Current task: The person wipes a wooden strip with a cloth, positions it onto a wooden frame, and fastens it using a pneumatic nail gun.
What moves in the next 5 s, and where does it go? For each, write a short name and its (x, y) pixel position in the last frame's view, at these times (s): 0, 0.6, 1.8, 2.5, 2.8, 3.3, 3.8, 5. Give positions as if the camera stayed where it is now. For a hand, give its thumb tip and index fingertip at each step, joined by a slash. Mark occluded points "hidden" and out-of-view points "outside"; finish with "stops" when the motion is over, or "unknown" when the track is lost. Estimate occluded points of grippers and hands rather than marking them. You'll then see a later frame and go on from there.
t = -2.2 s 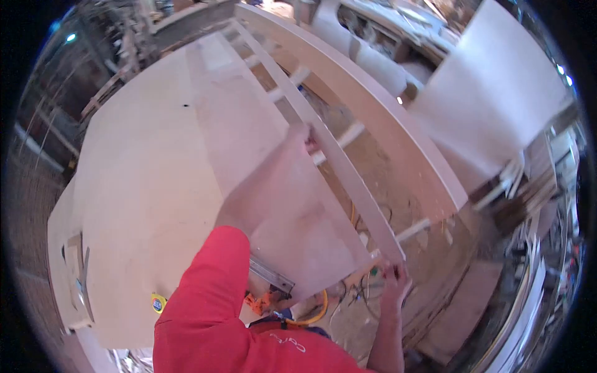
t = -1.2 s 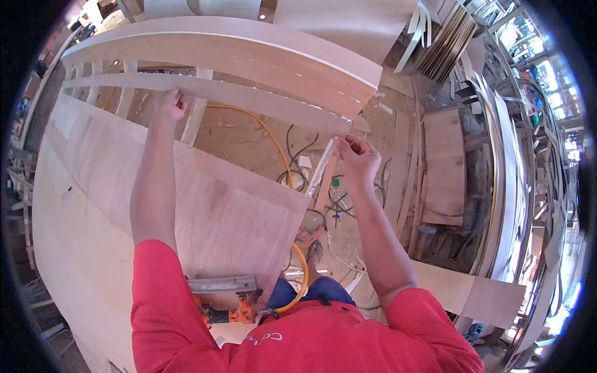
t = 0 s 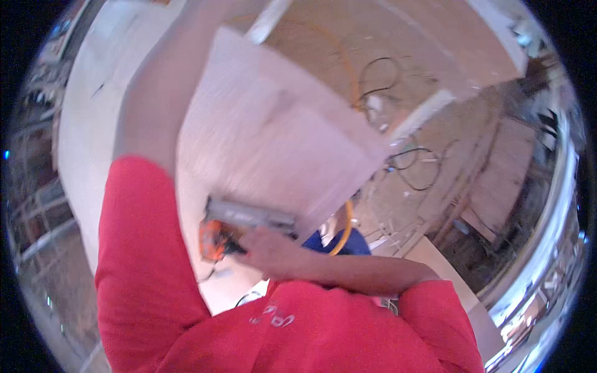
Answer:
orange pneumatic nail gun: hidden (296, 217) (484, 102) (497, 95) (489, 97) (478, 93) (467, 90) (422, 146)
orange air hose: (348, 224) (421, 200) (369, 183) (386, 184) (368, 177) (362, 161) (359, 159) (390, 91)

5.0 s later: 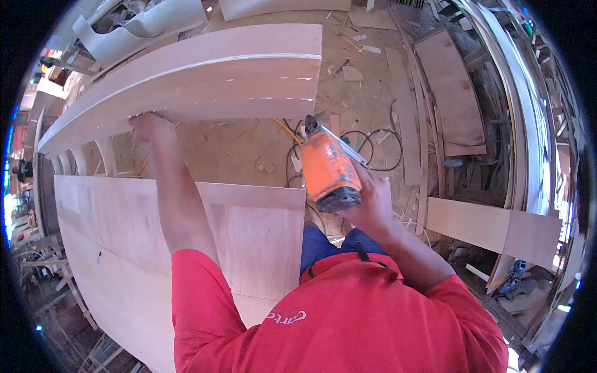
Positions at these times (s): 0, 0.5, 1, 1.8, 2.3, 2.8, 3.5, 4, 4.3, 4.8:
long thin plywood strip: (177, 111) (179, 113) (181, 113) (169, 114) (140, 119) (145, 113) (143, 118) (146, 114) (140, 121) (139, 120)
orange pneumatic nail gun: (331, 166) (326, 154) (326, 153) (347, 171) (212, 163) (145, 184) (140, 168) (144, 167) (144, 167) (135, 165)
orange air hose: (291, 133) (280, 147) (280, 148) (314, 201) (249, 256) (156, 205) (180, 201) (187, 199) (190, 200) (183, 205)
left hand: (146, 110)/(137, 115) (131, 116)/(141, 117) (131, 118)/(141, 122) (132, 115)/(134, 116) (144, 126)/(142, 124) (147, 127)/(153, 120) (143, 138)/(147, 127) (152, 134)/(151, 123) (144, 143)/(144, 129) (155, 135)/(154, 122)
right hand: (333, 195)/(340, 158) (323, 186)/(335, 146) (320, 188)/(335, 145) (337, 202)/(346, 174) (224, 193)/(221, 164) (162, 199)/(141, 164) (156, 187)/(144, 154) (160, 183)/(148, 152) (159, 183)/(152, 160) (148, 180)/(141, 155)

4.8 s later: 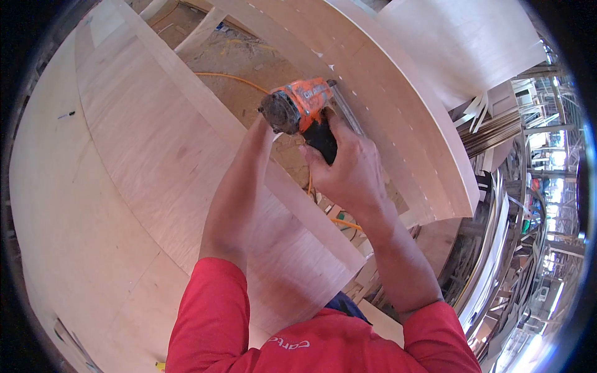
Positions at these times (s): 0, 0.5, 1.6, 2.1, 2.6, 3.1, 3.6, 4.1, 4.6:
long thin plywood strip: (322, 72) (323, 72) (325, 76) (368, 112) (391, 141) (379, 128) (403, 154) (411, 160) (404, 151)
orange pneumatic nail gun: (308, 114) (307, 113) (312, 124) (413, 291) (421, 317) (413, 313) (408, 302) (427, 259) (425, 230)
orange air hose: (343, 223) (345, 224) (351, 231) (389, 302) (396, 315) (377, 314) (384, 310) (394, 304) (370, 286)
left hand: (319, 104)/(330, 93) (316, 101)/(322, 89) (316, 97)/(313, 87) (359, 136)/(350, 143) (411, 172)/(415, 156) (402, 167)/(409, 146) (427, 177)/(405, 161) (430, 178)/(401, 169) (421, 172)/(395, 167)
right hand: (310, 150)/(326, 117) (310, 150)/(326, 124) (321, 169)/(336, 131) (408, 314)/(415, 298) (413, 330)/(419, 320) (405, 322)/(408, 319) (401, 313)/(403, 310) (420, 267)/(416, 264) (421, 222)/(413, 228)

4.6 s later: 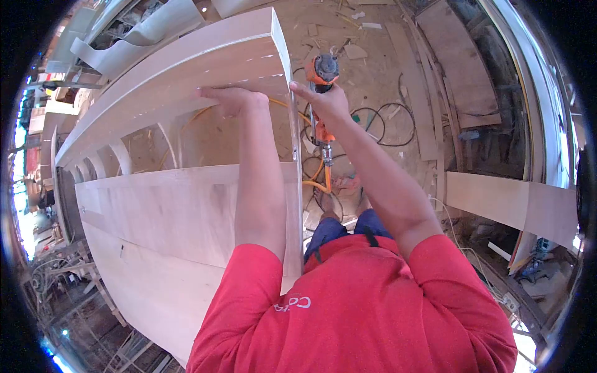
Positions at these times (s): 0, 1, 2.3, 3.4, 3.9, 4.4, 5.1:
orange pneumatic nail gun: (321, 84) (326, 89) (360, 137) (303, 130) (298, 129) (298, 138) (298, 125)
orange air hose: (315, 185) (320, 185) (341, 199) (258, 116) (257, 121) (256, 125) (260, 130)
left hand: (195, 94)/(223, 91) (194, 94)/(221, 90) (278, 27)/(258, 18) (272, 28)/(260, 20) stops
right hand: (293, 88)/(313, 93) (305, 101)/(323, 99) (351, 153)/(361, 143) (311, 148)/(311, 119) (305, 146)/(305, 117) (304, 153)/(305, 128) (303, 143)/(305, 114)

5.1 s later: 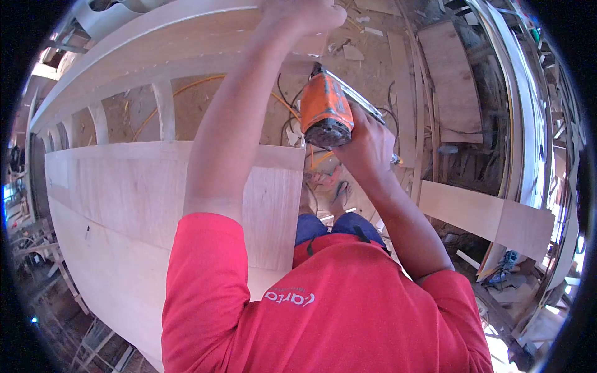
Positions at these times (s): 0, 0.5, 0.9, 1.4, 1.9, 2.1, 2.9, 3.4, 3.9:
orange pneumatic nail gun: (330, 109) (332, 110) (400, 162) (451, 180) (529, 140) (536, 108) outside hidden hidden
orange air hose: (287, 106) (310, 161) (226, 92) (401, 189) (467, 161) (474, 142) (376, 13) outside hidden
left hand: (332, 6)/outside (336, 10)/outside (344, 9)/outside (325, 0)/outside (435, 154)/(434, 124) (436, 134)/(435, 110) (333, 55)/(328, 58) outside unknown
right hand: (331, 129)/(341, 100) (333, 135)/(347, 105) (395, 178)/(403, 166) (443, 188)/(449, 186) (535, 140)/(533, 136) (548, 110)/(543, 103) outside unknown

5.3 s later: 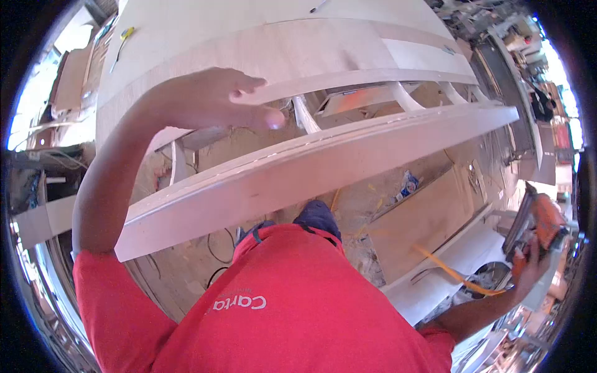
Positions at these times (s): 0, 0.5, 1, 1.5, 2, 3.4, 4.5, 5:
long thin plywood strip: (317, 137) (317, 137) (319, 142) (320, 147) stops
orange pneumatic nail gun: (536, 228) (512, 161) (458, 85) (387, 29) (331, 83) stops
orange air hose: (452, 273) (485, 142) (473, 106) (455, 68) (419, 72) (433, 88) (425, 80) (423, 79)
left hand: (270, 115)/(254, 83) (322, 146)/(295, 123) unknown
right hand: (536, 239)/(535, 239) (516, 50)/(515, 30) unknown

